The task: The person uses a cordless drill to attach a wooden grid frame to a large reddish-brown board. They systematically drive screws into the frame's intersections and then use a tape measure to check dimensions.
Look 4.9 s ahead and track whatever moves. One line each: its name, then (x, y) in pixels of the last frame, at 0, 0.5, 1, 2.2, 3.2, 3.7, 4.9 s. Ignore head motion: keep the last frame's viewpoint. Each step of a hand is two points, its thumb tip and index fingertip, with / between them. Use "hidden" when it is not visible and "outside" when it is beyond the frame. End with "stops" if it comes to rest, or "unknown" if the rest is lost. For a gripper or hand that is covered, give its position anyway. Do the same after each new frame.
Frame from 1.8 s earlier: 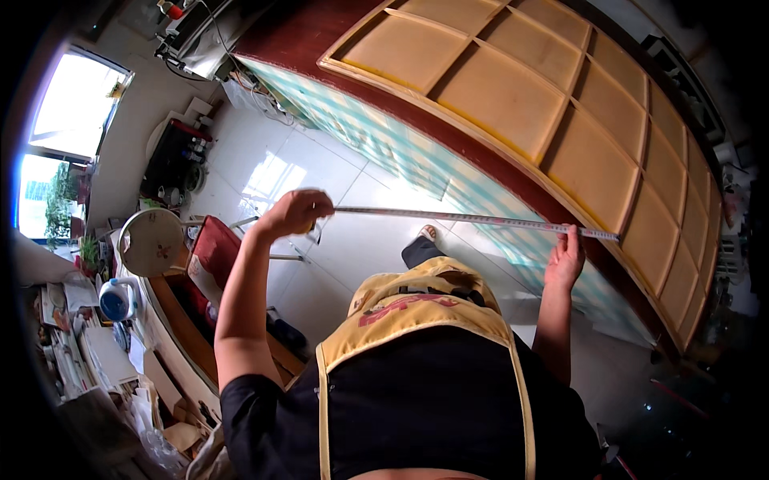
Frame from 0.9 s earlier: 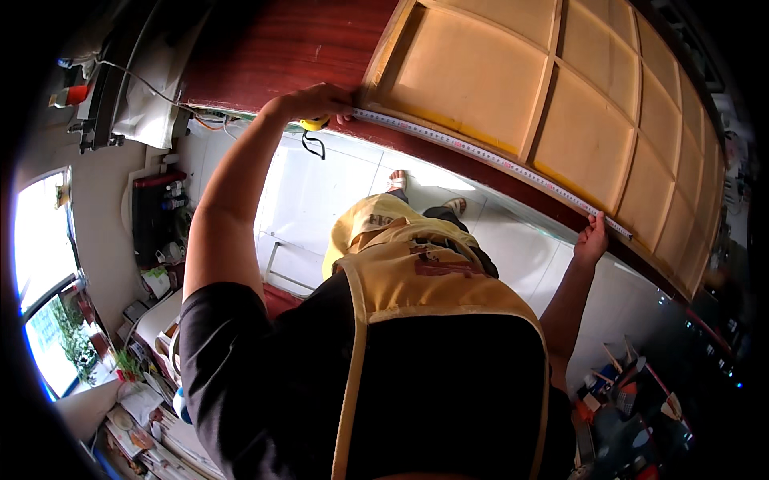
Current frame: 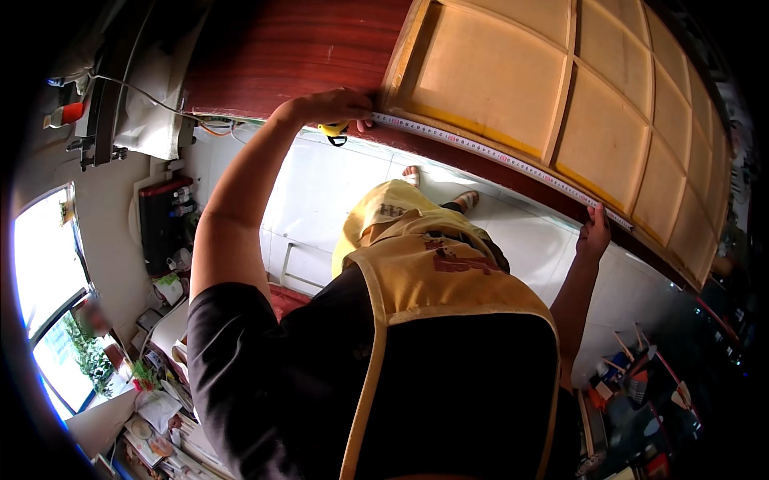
yellow tape measure: (334, 127) (334, 126) (333, 123) (372, 129) (370, 129) (371, 130) (363, 226)
left hand: (370, 114)/(367, 124) (368, 116)/(367, 126) (367, 114)/(366, 123) (346, 110)/(347, 118) (347, 110)/(347, 118) (347, 109)/(349, 117) (377, 184)/(391, 201)
right hand: (599, 205)/(596, 206) (601, 203)/(597, 206) (600, 201)/(596, 208) (630, 228)/(626, 228) (627, 224)/(626, 227) (628, 230)/(626, 233) (446, 230)/(451, 222)

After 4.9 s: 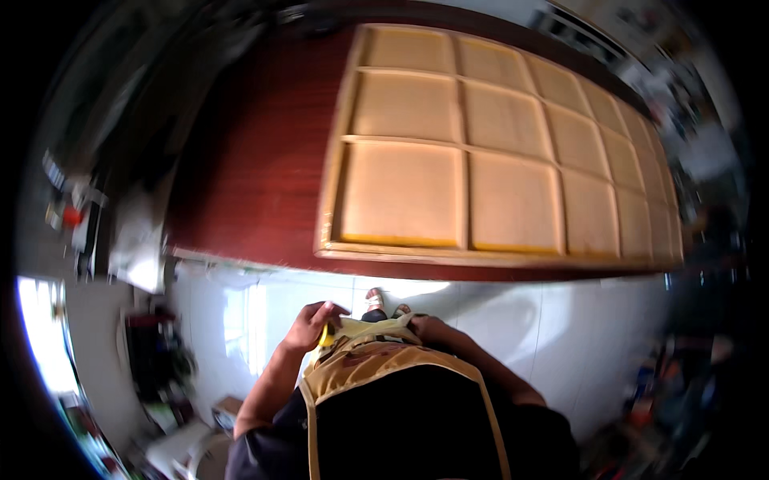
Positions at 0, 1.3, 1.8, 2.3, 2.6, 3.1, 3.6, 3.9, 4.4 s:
yellow tape measure: (326, 336) (176, 216) (181, 210) stops
small metal hanger bracket: hidden hidden hidden hidden hidden (158, 102) (202, 107) (216, 104) (239, 113)
left hand: (332, 302)/(347, 315) (212, 202)/(204, 181) (120, 160)/(117, 158) (114, 166)/(115, 165) (113, 167)/(114, 167) (152, 105)/(150, 104) (198, 103)/(200, 105) (214, 103)/(219, 105) (237, 111)/(239, 115)
right hand: (407, 333)/(411, 326) (321, 299)/(323, 288) (369, 321)/(374, 312) (326, 290)/(330, 278) (316, 274)/(318, 261) (274, 183)/(272, 170) (206, 114)/(207, 104) (219, 110)/(215, 103) (245, 114)/(242, 110)

